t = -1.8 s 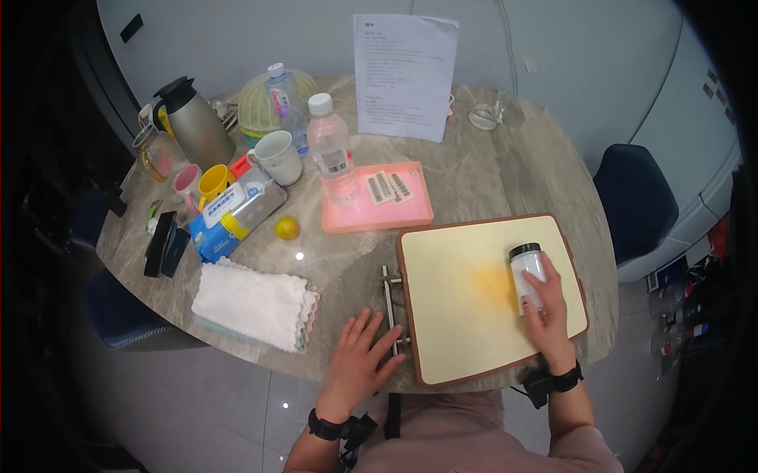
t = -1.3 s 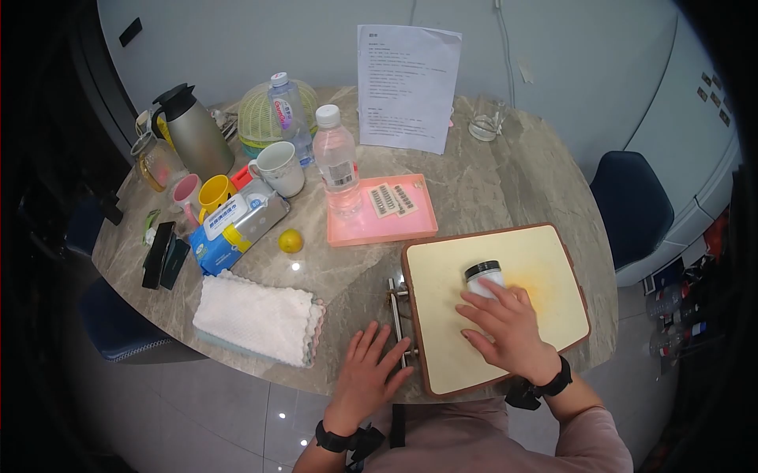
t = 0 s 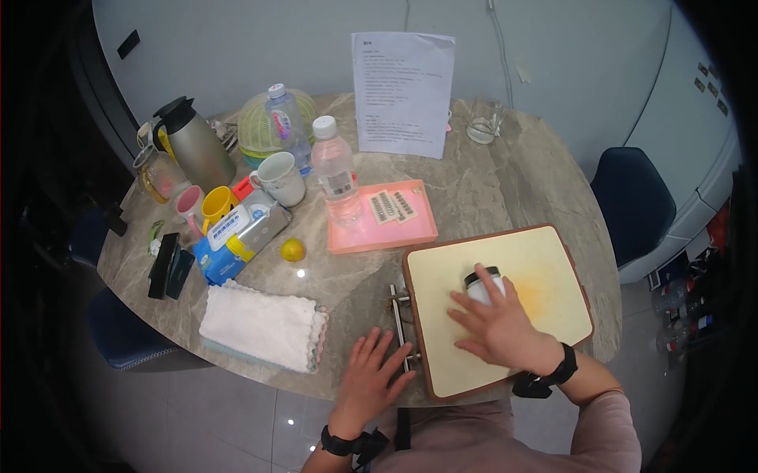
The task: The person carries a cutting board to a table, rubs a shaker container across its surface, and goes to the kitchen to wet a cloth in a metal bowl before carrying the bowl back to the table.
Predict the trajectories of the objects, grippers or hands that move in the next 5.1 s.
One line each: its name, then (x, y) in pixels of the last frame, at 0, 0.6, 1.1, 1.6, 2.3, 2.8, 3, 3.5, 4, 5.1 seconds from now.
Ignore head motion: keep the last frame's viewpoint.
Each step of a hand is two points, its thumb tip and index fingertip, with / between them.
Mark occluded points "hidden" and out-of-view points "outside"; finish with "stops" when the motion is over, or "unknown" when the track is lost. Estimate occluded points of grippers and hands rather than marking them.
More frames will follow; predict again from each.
white shaker jar with black lid: (488, 297) (522, 303) (530, 298) (459, 319) (530, 308) (503, 311) (479, 321) (515, 306) (540, 304) (526, 310)
right hand: (461, 346)/(455, 313) (535, 321)/(522, 299) (548, 312)/(543, 277) (430, 393)/(417, 353) (540, 344)/(544, 307) (484, 359)/(481, 311) (453, 381)/(447, 344) (501, 338)/(498, 313) (549, 321)/(543, 299) (517, 342)/(511, 323)

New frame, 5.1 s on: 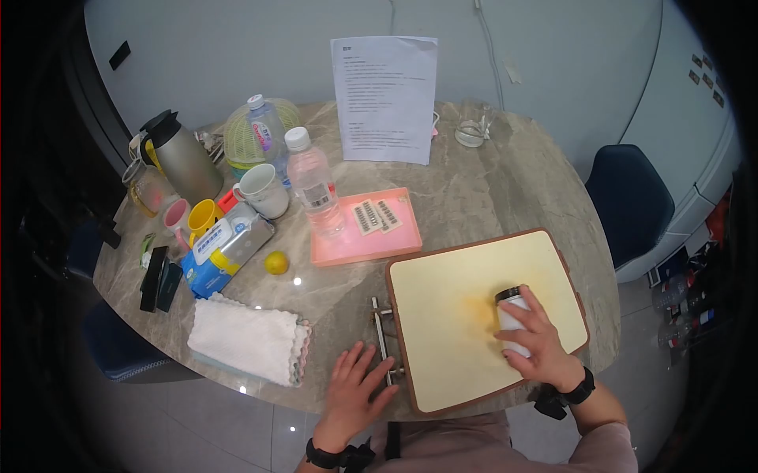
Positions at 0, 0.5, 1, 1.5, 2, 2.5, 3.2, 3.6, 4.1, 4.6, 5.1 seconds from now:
white shaker jar with black lid: (515, 322) (540, 319) (503, 320) (486, 323) (551, 299) (481, 320) (484, 324) (492, 319) (462, 341) (511, 336) (548, 308)
right hand: (506, 355)/(498, 336) (552, 342)/(542, 324) (464, 380)/(465, 343) (440, 385)/(432, 346) (576, 312)/(568, 289) (456, 366)/(456, 328) (511, 354)/(513, 316) (481, 371)/(476, 321) (435, 406)/(426, 364) (504, 383)/(507, 352) (542, 335)/(545, 307)

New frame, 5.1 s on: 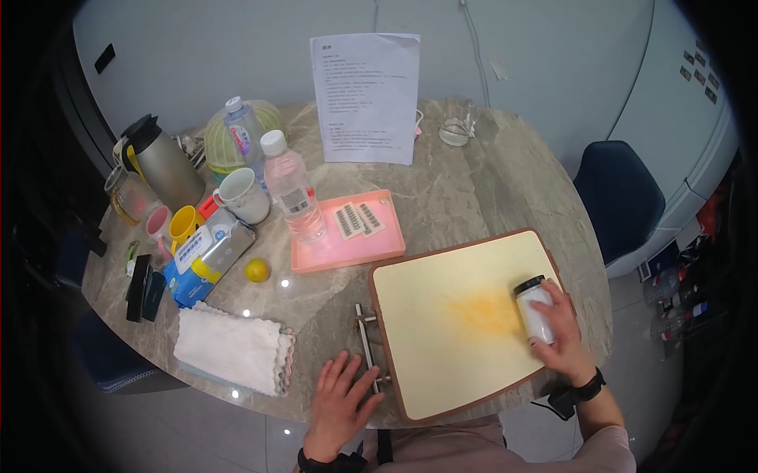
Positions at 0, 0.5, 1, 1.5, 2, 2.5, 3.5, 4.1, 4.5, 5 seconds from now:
white shaker jar with black lid: (538, 311) (476, 336) (496, 325) (520, 314) (478, 327) (485, 324) (495, 325) (477, 333) (507, 322) (464, 336)
right hand: (532, 339)/(534, 310) (441, 409)/(431, 371) (487, 363)/(477, 335) (539, 330)/(524, 311) (443, 392)/(441, 357) (465, 381)/(459, 346) (483, 373)/(486, 332) (469, 390)/(481, 343) (527, 358)/(527, 330) (548, 336)/(553, 321)

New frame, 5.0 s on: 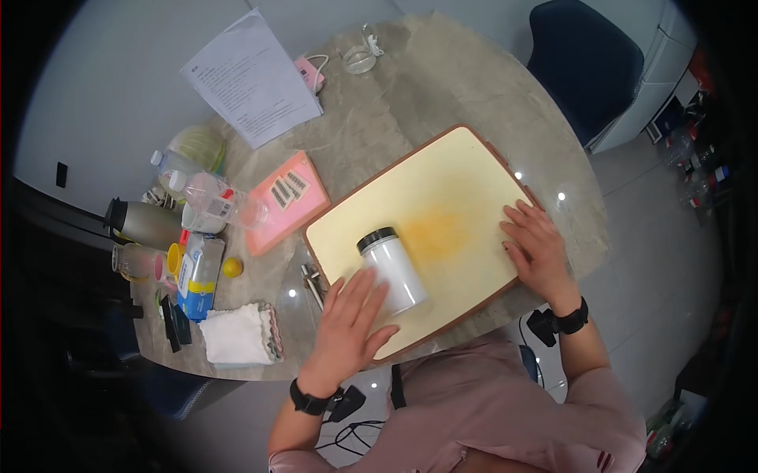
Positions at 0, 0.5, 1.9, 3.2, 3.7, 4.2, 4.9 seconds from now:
white shaker jar with black lid: (392, 271) (394, 247) (394, 275) (383, 277) (460, 226) (405, 266) (434, 249)
left hand: (394, 331)/(387, 286) (449, 284)/(454, 241) (434, 318)/(440, 257) (389, 342)/(394, 287) (541, 272)/(545, 227) (424, 326)/(429, 272) (471, 306)/(486, 250)

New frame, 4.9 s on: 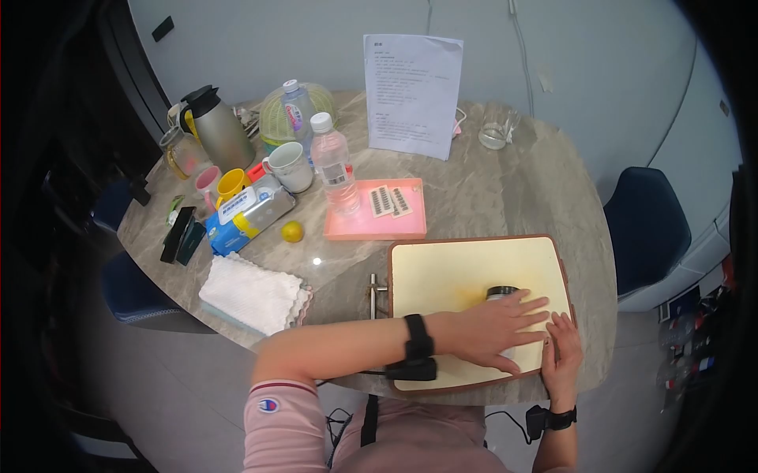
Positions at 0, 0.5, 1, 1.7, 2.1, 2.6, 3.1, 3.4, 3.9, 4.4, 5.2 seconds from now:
white shaker jar with black lid: (503, 318) (521, 312) (457, 320) (526, 315) (508, 311) (459, 318) (522, 309) (520, 310) (467, 318) (490, 312) (498, 310)
left hand: (513, 373)/(546, 334) (551, 372)/(570, 342) (439, 366)/(463, 333) (552, 373)/(567, 347) (520, 361)/(525, 338) (439, 350)/(459, 316) (550, 372)/(564, 338) (546, 369)/(554, 338) (443, 369)/(469, 322) (511, 367)/(531, 315) (520, 367)/(535, 322)

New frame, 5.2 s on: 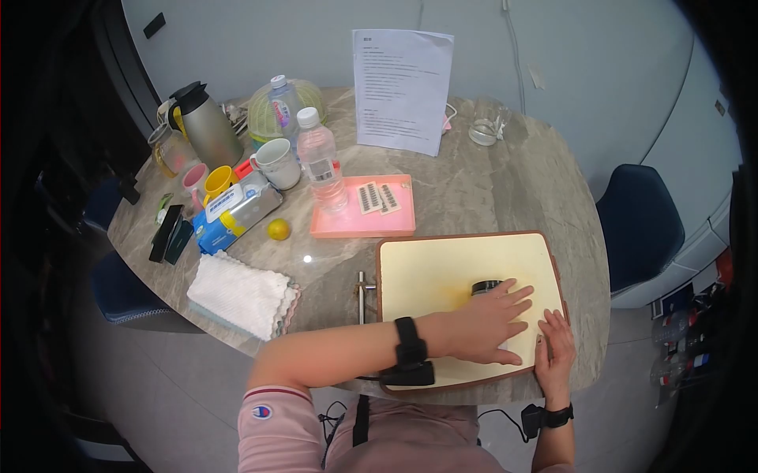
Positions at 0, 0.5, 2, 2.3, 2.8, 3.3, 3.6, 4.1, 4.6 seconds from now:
white shaker jar with black lid: (489, 307) (453, 317) (460, 319) (447, 320) (502, 305) (467, 310) (436, 323) (482, 303) (504, 305)
left hand: (513, 365)/(527, 320) (445, 371)/(467, 312) (468, 367)/(482, 326) (455, 352)/(466, 309) (560, 347)/(568, 305) (498, 349)/(503, 324) (438, 356)/(457, 323) (519, 357)/(526, 317) (553, 356)/(557, 317)

